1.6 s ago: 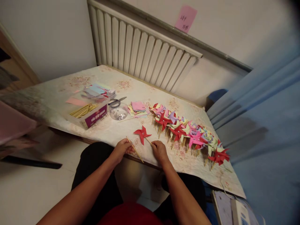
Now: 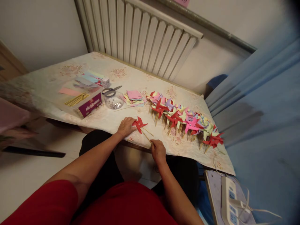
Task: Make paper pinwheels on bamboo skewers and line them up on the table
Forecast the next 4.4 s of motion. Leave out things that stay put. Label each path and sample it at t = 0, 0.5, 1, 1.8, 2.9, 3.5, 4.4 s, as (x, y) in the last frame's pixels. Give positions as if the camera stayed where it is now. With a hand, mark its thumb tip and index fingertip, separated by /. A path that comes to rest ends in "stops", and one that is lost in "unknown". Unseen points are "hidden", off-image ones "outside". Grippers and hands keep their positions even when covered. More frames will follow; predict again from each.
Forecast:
right hand: (153, 144)/(150, 141) (152, 141)/(148, 139) (152, 141)/(149, 139) (152, 138)/(150, 138) (152, 137)/(150, 137) (151, 136)/(149, 136) (154, 134)/(151, 135)

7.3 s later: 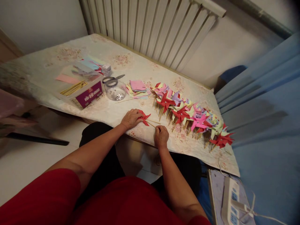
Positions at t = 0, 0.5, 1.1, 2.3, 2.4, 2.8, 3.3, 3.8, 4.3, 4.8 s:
bamboo skewer: (151, 125) (152, 125) (152, 125) (152, 125) (152, 125) (156, 126) (154, 121) (150, 124) (143, 125) (134, 125)
left hand: (144, 119)/(144, 117) (144, 120)/(144, 116) (144, 120)/(144, 117) (144, 120)/(144, 117) (144, 120)/(144, 117) (142, 122)/(144, 114) (135, 120)/(135, 114) (130, 117)/(132, 110) (129, 115)/(131, 110) (128, 115)/(131, 110)
right hand: (158, 127)/(155, 129) (158, 128)/(155, 129) (158, 128)/(155, 129) (158, 128)/(156, 129) (158, 128)/(156, 130) (164, 132)/(162, 133) (160, 126)/(159, 125) (156, 130)/(154, 131) (150, 132)/(148, 133) (142, 132)/(140, 132)

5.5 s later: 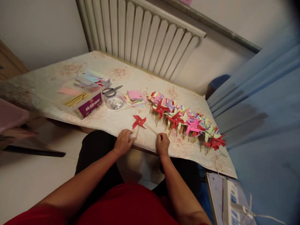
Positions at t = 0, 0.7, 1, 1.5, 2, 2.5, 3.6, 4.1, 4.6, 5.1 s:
left hand: (134, 137)/(133, 135) (136, 141)/(139, 136) (134, 139)/(137, 138) (125, 131)/(128, 131) (125, 123)/(126, 121) (140, 131)/(138, 120) (138, 131)/(137, 125) (138, 131)/(137, 125) (140, 130)/(137, 126) (140, 129)/(137, 126)

